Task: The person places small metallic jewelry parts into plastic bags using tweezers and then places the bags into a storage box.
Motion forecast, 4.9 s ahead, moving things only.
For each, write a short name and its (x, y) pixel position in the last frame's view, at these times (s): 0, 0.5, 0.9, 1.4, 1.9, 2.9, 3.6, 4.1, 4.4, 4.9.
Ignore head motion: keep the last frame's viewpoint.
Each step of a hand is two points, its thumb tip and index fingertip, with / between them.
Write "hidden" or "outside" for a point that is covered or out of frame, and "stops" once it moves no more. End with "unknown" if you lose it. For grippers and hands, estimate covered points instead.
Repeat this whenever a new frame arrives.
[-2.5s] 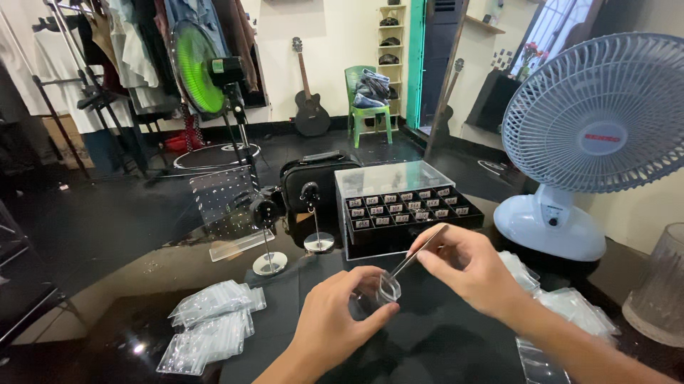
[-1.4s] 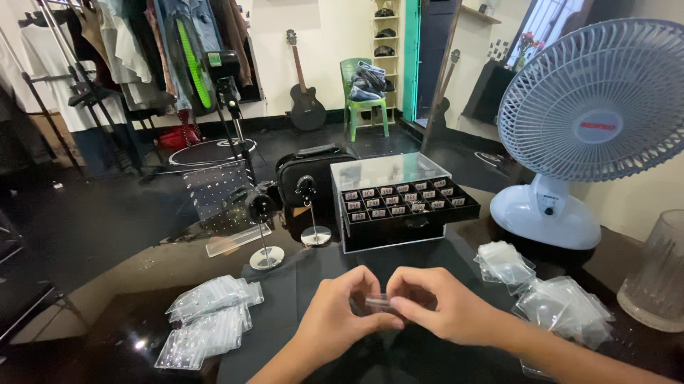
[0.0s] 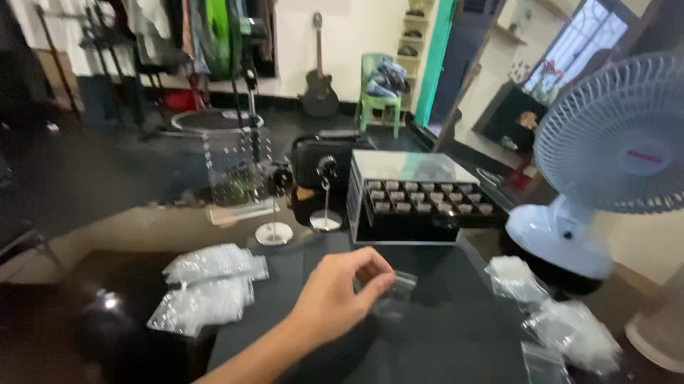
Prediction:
small clear zip bag: (393, 295) (394, 306) (386, 297) (384, 282) (402, 310) (407, 301) (398, 303) hidden hidden hidden
left hand: (391, 277)/(389, 284) (393, 289)/(389, 291) (386, 278)/(383, 283) (380, 262)/(380, 269) (403, 280)/(398, 286) (406, 290)/(403, 295) (392, 278)/(390, 282) (224, 290)/(231, 282) (288, 261)/(280, 270) (338, 312)/(332, 313)

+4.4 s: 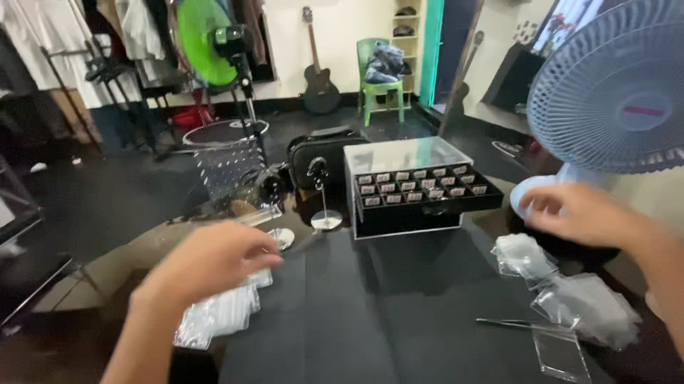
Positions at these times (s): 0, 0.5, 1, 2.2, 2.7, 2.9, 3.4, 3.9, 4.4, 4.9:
small clear zip bag: hidden hidden (525, 273) (395, 308) (394, 320) (403, 311) (400, 299) (386, 281) (378, 284) (384, 272)
left hand: (278, 261)/(273, 270) (336, 304)/(330, 305) (376, 287)/(365, 286) (388, 296)/(407, 297) (393, 304)/(397, 301) (404, 310)/(400, 291) (406, 310)/(402, 281) (394, 291)/(397, 249) (388, 294)/(391, 254) (396, 291)/(393, 248)
right hand: (530, 216)/(525, 214) (520, 244)/(524, 236) (516, 245)/(519, 246) (402, 297)/(401, 304) (404, 292)/(407, 296) (406, 291)/(409, 294) (398, 295)/(401, 298) (453, 184)/(456, 190) (443, 192)/(443, 198) (435, 181)/(444, 185)

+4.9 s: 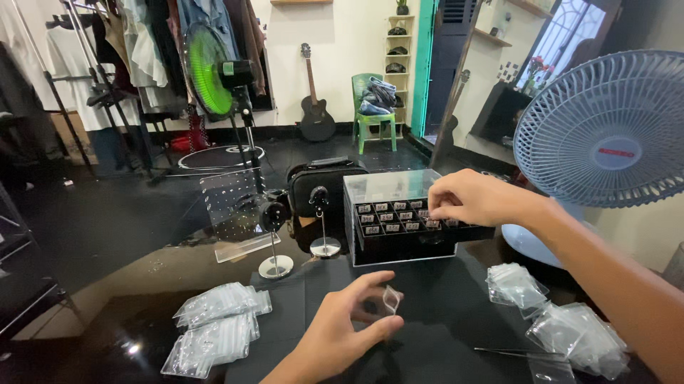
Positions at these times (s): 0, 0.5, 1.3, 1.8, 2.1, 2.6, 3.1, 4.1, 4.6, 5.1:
small clear zip bag: (387, 303) (394, 316) (384, 364) (390, 361) (392, 328) (399, 318) (394, 317) hidden hidden hidden
small clear zip bag: hidden hidden hidden hidden hidden hidden hidden hidden (513, 286) (419, 338)
left hand: (400, 321)/(396, 279) (398, 324)/(408, 293) (404, 325)/(392, 303) (393, 365)/(383, 344) (402, 332)/(382, 323) (395, 312)/(393, 315) (384, 298)/(382, 303) (253, 323)/(259, 309) (311, 284)/(303, 287) (399, 327)/(397, 297)
right hand: (433, 215)/(441, 218) (407, 275)/(414, 279) (403, 315)/(400, 314) (412, 333)/(407, 336) (398, 314)/(401, 321) (402, 314)/(406, 321) (404, 303)/(406, 310) (515, 240)/(510, 243) (508, 274)/(510, 276) (434, 328)/(438, 325)

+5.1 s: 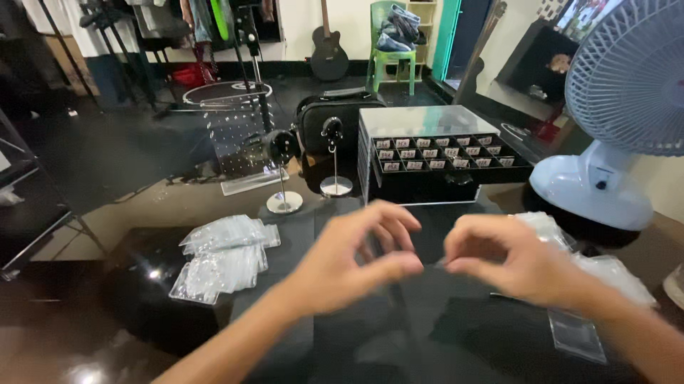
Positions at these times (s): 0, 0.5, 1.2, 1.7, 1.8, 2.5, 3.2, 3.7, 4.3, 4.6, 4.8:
small clear zip bag: (433, 277) (412, 292) (412, 282) (401, 256) (396, 252) (391, 257) (400, 261) (403, 264) (408, 258) (415, 274) (416, 264)
left hand: (417, 263)/(416, 232) (419, 270)/(429, 272) (433, 294)/(413, 267) (416, 265)/(415, 233) (408, 267)/(408, 229) (403, 271)/(404, 235) (425, 287)/(412, 230) (431, 286)/(416, 231) (431, 287)/(418, 230) (416, 251)/(414, 252) (414, 257)/(413, 262)
right hand: (450, 268)/(455, 265) (426, 274)/(433, 287) (419, 262)/(426, 273) (451, 222)/(447, 222) (488, 156)/(485, 158) (461, 165)/(462, 169) (431, 236)/(432, 240) (428, 258)/(419, 263) (415, 260)/(422, 261) (421, 255)/(425, 266) (423, 259)/(424, 269)

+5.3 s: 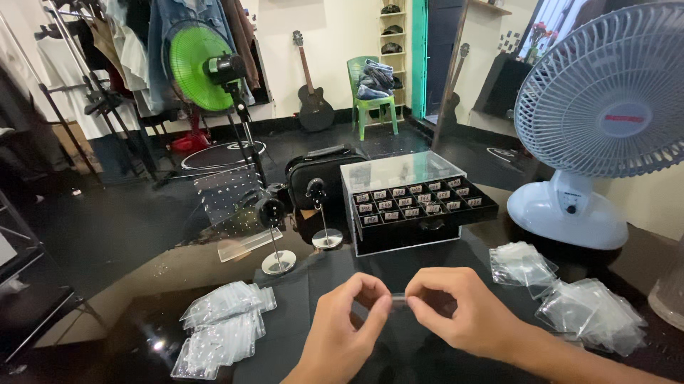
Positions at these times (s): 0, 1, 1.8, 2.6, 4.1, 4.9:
small clear zip bag: hidden hidden (516, 257) (386, 343) (391, 302) (380, 305)
left hand: (390, 299)/(389, 305) (256, 295)/(262, 301) (355, 310)/(344, 314) (393, 317)/(399, 313) (395, 315)/(390, 287) (388, 316)/(381, 292)
right hand: (407, 300)/(414, 314) (497, 199)/(490, 213) (505, 245)/(506, 247) (402, 319)/(402, 329) (412, 287)/(412, 286) (436, 213)/(436, 217)

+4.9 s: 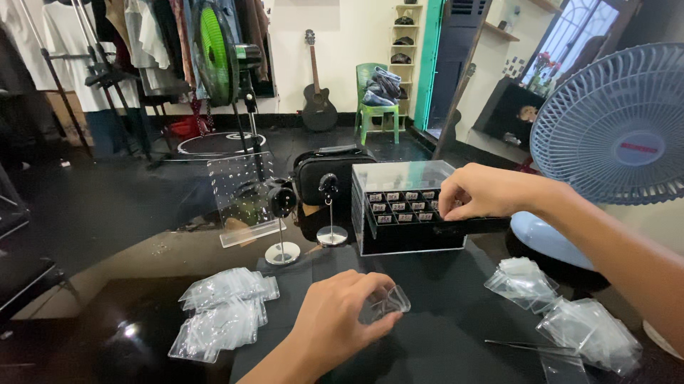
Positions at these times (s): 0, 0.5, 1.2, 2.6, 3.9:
small clear zip bag: (385, 304) (384, 305) (394, 308) (400, 307) (234, 351)
left hand: (395, 315)/(390, 290) (396, 318)/(390, 295) (413, 322)/(400, 297) (392, 303)/(390, 306) (263, 268)/(274, 275)
right hand: (448, 220)/(447, 223) (448, 216)/(453, 218) (406, 291)/(410, 299) (408, 300)/(413, 305) (504, 289)/(493, 273)

